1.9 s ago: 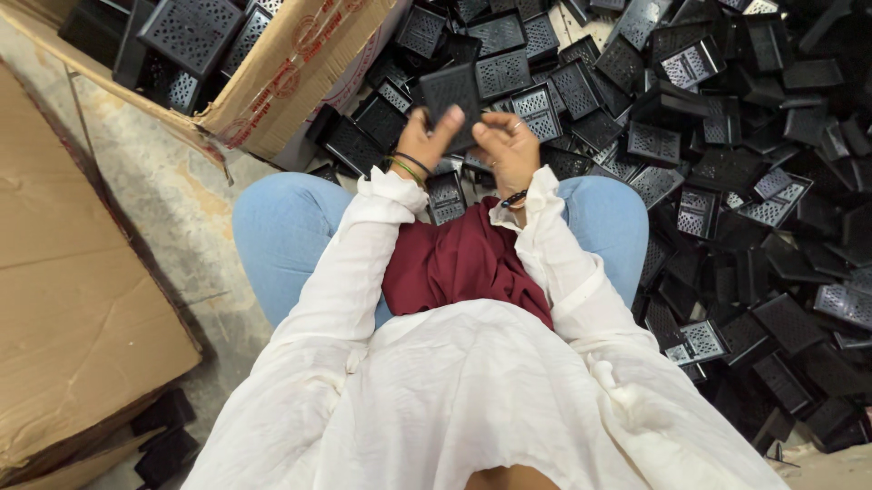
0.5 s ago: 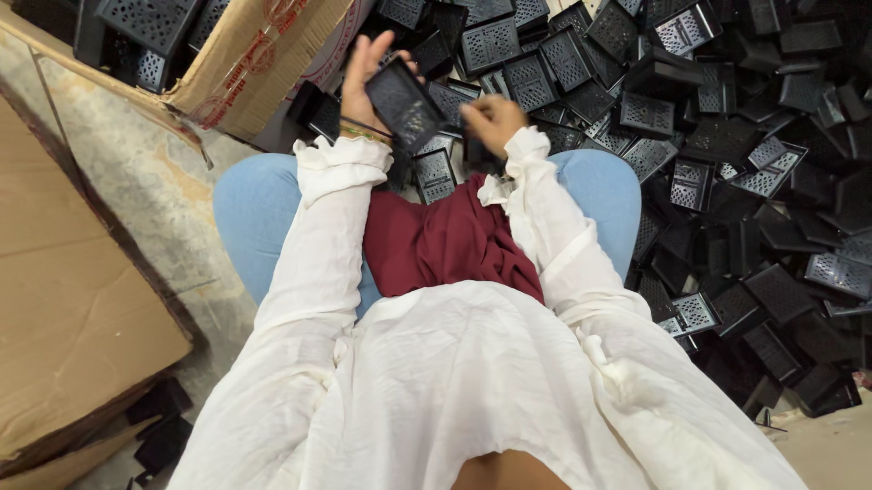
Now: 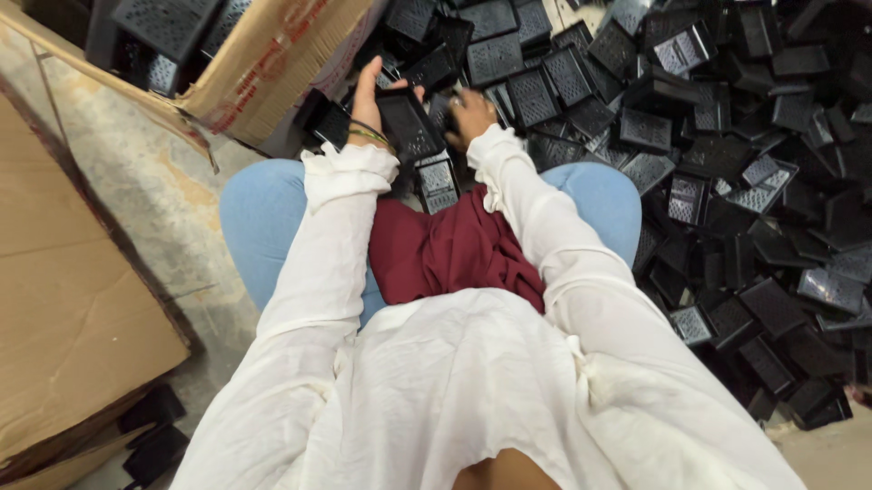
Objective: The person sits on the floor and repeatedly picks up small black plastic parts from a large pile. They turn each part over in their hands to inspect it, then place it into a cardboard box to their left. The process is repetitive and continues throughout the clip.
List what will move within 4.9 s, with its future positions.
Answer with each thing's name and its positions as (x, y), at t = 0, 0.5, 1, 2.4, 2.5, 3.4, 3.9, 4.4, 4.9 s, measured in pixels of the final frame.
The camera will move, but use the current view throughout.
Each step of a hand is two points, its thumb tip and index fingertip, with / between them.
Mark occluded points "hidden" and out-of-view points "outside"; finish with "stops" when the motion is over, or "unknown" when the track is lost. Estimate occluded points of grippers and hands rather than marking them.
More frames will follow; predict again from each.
black perforated plastic tray: (447, 116) (428, 118) (423, 118) hidden hidden hidden hidden hidden hidden
black perforated plastic tray: hidden hidden hidden (433, 187) (428, 187) (415, 134) (421, 135) (413, 119) (420, 118)
left hand: (372, 46)/(408, 75) (343, 49)/(407, 62) (351, 52)/(417, 62) unknown
right hand: (441, 131)/(444, 91) (417, 135)/(425, 104) (413, 138)/(425, 110) (428, 166)/(432, 140) (422, 183)/(421, 149) (488, 110)/(523, 70) (562, 128)/(598, 93) (432, 154)/(441, 125) (431, 151)/(440, 120)

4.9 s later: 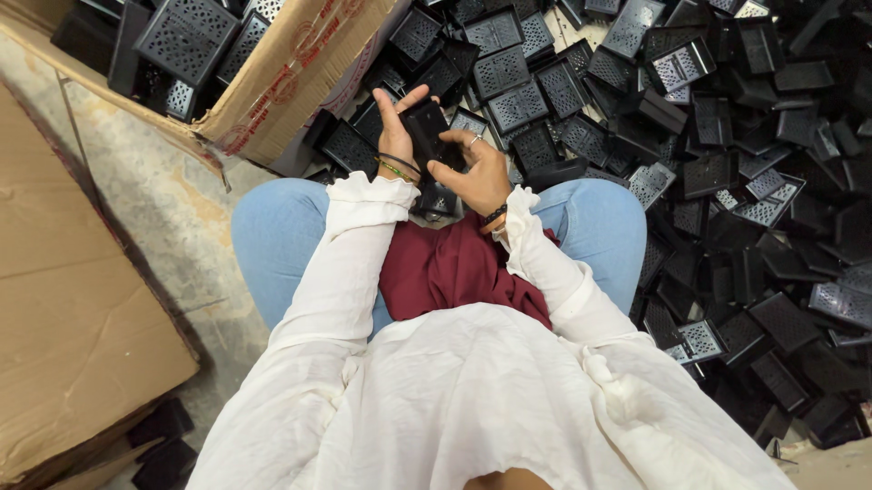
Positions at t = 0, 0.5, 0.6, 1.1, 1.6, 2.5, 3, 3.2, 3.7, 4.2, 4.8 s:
black perforated plastic tray: (422, 133) (430, 139) (428, 137) (457, 104) hidden hidden hidden hidden hidden hidden hidden
black perforated plastic tray: (439, 142) (440, 143) (434, 139) (457, 101) hidden hidden hidden hidden hidden hidden hidden
black perforated plastic tray: hidden hidden hidden hidden (476, 174) (415, 153) (414, 167) (422, 177) (412, 202) (422, 187) (414, 140)
black perforated plastic tray: hidden hidden hidden hidden hidden hidden hidden hidden (603, 87) (498, 97) (443, 122)
left hand: (374, 89)/(430, 82) (430, 98)/(436, 82) (411, 90)/(428, 80) (467, 132)/(462, 131) unknown
right hand: (434, 166)/(442, 135) (434, 163)/(443, 133) (441, 155)/(444, 129) (483, 126)/(482, 116) (467, 154)/(475, 139) (492, 132)/(527, 86) (492, 117)/(521, 70) (581, 106)/(594, 94) (594, 90)/(604, 67) (486, 109)/(500, 106) (436, 151)/(445, 117)

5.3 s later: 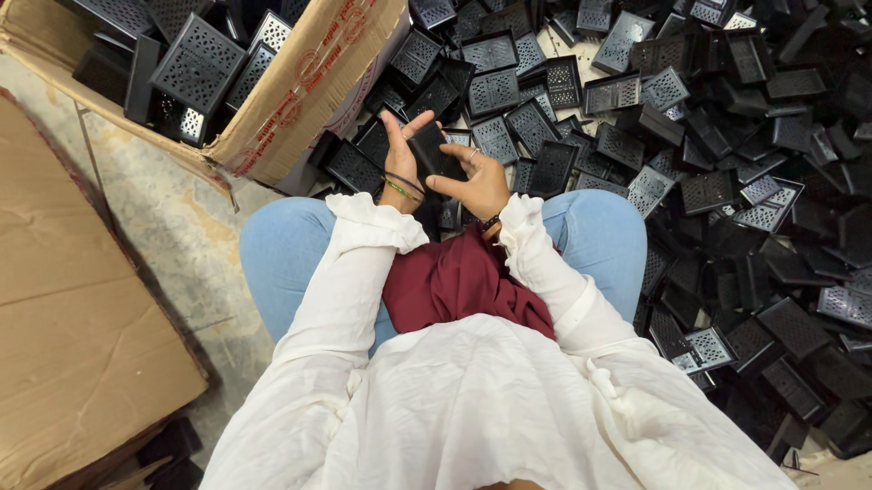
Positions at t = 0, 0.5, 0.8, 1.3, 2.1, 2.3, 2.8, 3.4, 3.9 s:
black perforated plastic tray: (425, 157) (425, 152) (441, 132) (463, 154) hidden hidden hidden hidden hidden
black perforated plastic tray: (436, 152) (429, 152) (441, 129) (463, 151) hidden hidden hidden hidden hidden
black perforated plastic tray: hidden hidden hidden hidden (435, 180) (429, 162) (423, 164) (418, 179) (412, 176)
left hand: (385, 109)/(435, 108) (423, 120)/(424, 96) (447, 133)/(444, 118) (461, 153)/(458, 139) (432, 126)/(403, 128) (447, 133)/(396, 128) (405, 122)/(417, 128) (418, 147)/(416, 129) (416, 145)/(411, 132)
right hand: (432, 183)/(439, 148) (451, 167)/(448, 143) (472, 153)/(476, 136) (498, 127)/(489, 124) (416, 177)/(440, 142) (432, 173)/(436, 153) (498, 161)/(523, 129) (619, 138)/(655, 109) (599, 172)/(620, 154)

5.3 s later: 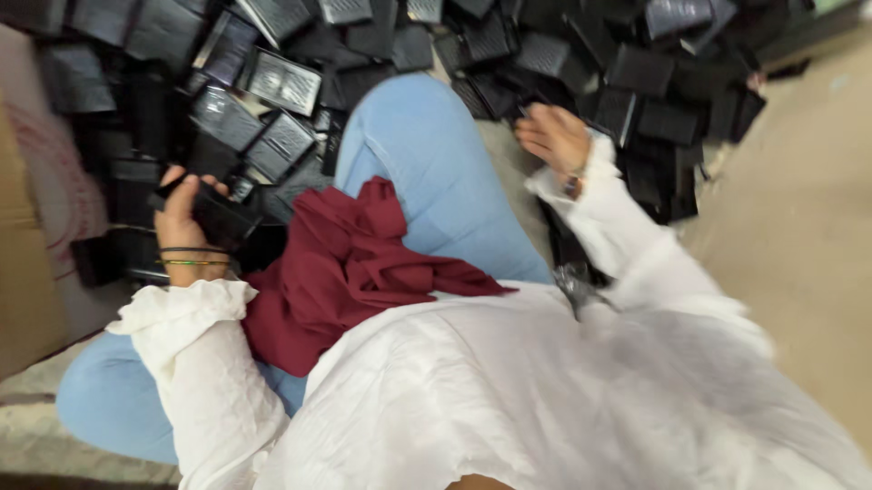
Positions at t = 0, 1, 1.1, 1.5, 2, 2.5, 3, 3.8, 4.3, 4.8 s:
black perforated plastic tray: (218, 212) (219, 178) (226, 178) (241, 175) (250, 184) (261, 182) (245, 160) (215, 135) (210, 126) hidden
black perforated plastic tray: hidden hidden hidden hidden hidden (297, 97) (251, 100) (233, 133) (208, 122) hidden
left hand: (191, 180)/(179, 167) (202, 153)/(183, 145) (211, 151)/(190, 143) (232, 154)/(210, 144) (229, 140)/(205, 131) (218, 111)/(233, 119) (166, 90)/(199, 93) (193, 105)/(171, 79) (187, 103)/(185, 98) (95, 138)/(140, 138)
right hand: (540, 111)/(531, 117) (429, 22)/(458, 5) (402, 12)/outside (492, 86)/(500, 86) (380, 48)/(387, 35) (258, 59)/(251, 45) (251, 140)/(232, 82) (244, 152)/(221, 110) (260, 107)/(250, 89) (261, 113)/(243, 65)

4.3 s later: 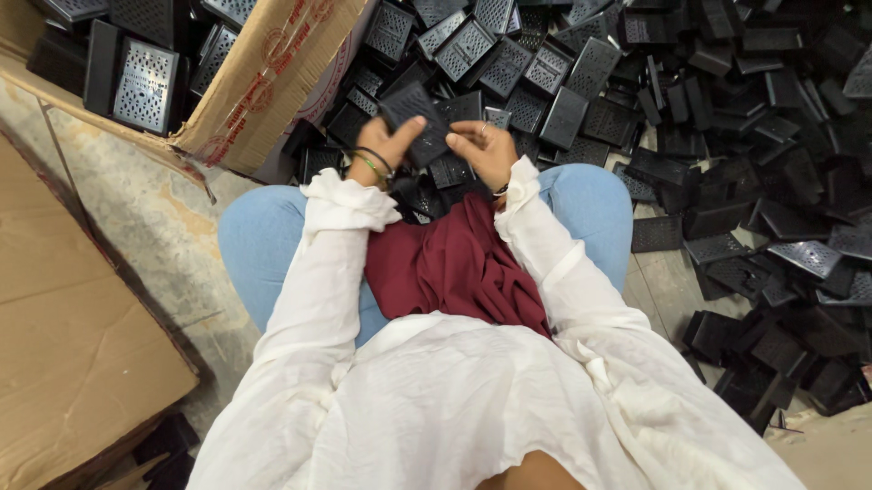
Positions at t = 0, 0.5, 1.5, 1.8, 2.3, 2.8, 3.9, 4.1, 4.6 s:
black perforated plastic tray: (461, 109) (446, 114) (416, 157) (411, 158) (405, 140) (418, 132) hidden hidden hidden
black perforated plastic tray: hidden hidden (453, 136) (447, 149) (430, 128) (429, 139) hidden hidden hidden
black perforated plastic tray: hidden hidden hidden hidden (485, 127) (485, 127) (471, 128) (470, 126) (399, 134)
left hand: (420, 102)/(417, 98) (350, 84)/(369, 101) (431, 102)/(430, 108) (431, 98)/(427, 105) (370, 74)/(418, 75) (408, 96)/(421, 80) (316, 6)/(341, 30) (359, 91)/(372, 100) (369, 91)/(395, 82)
right hand: (456, 135)/(456, 119) (447, 138)/(461, 102) (458, 114)/(457, 104) (443, 123)/(446, 98) (425, 150)/(439, 119) (416, 159)/(425, 123) (479, 148)/(486, 104) (482, 153)/(485, 109) (437, 150)/(423, 148)

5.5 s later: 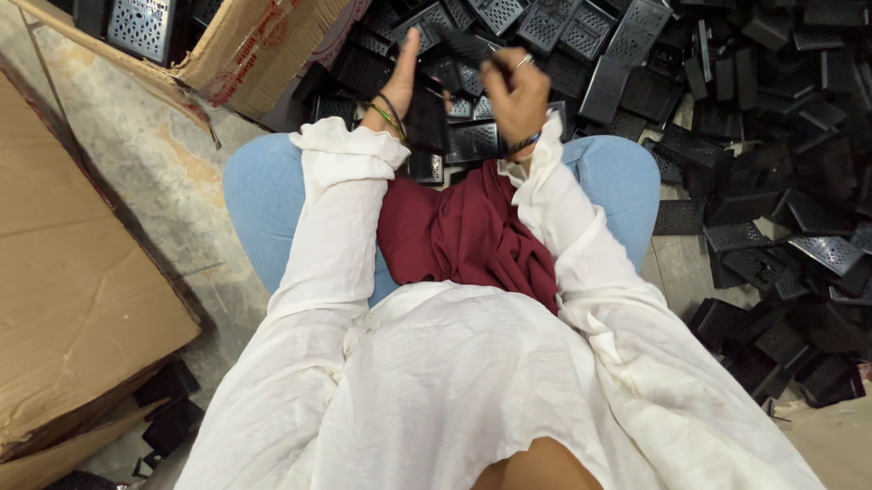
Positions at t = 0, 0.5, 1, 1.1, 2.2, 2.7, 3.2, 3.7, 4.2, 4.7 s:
black perforated plastic tray: (425, 120) (414, 85) (431, 84) (432, 83) hidden hidden hidden hidden hidden hidden
black perforated plastic tray: (470, 50) (446, 67) (443, 98) (443, 96) hidden hidden hidden hidden hidden hidden
black perforated plastic tray: hidden hidden hidden hidden hidden (494, 42) (417, 81) (439, 111) (427, 100) (426, 95)
black perforated plastic tray: hidden hidden hidden hidden hidden hidden (570, 82) (486, 117) (456, 80) (442, 100)
left hand: (411, 17)/(438, 63) (366, 25)/(429, 17) (423, 39)/(434, 16) (435, 44)/(434, 16) outside (413, 46)/(421, 69) (387, 28)/(429, 19) (476, 75)/(468, 92) (401, 26)/(443, 37) (380, 34)/(441, 40)
right hand: (489, 73)/(492, 64) (438, 109)/(453, 74) (426, 126)/(442, 86) (429, 124)/(442, 86) (470, 91)/(474, 72) (504, 60)/(496, 64) (556, 100)/(560, 55) (501, 88)/(496, 71) (442, 113)/(462, 77) (430, 132)/(440, 92)

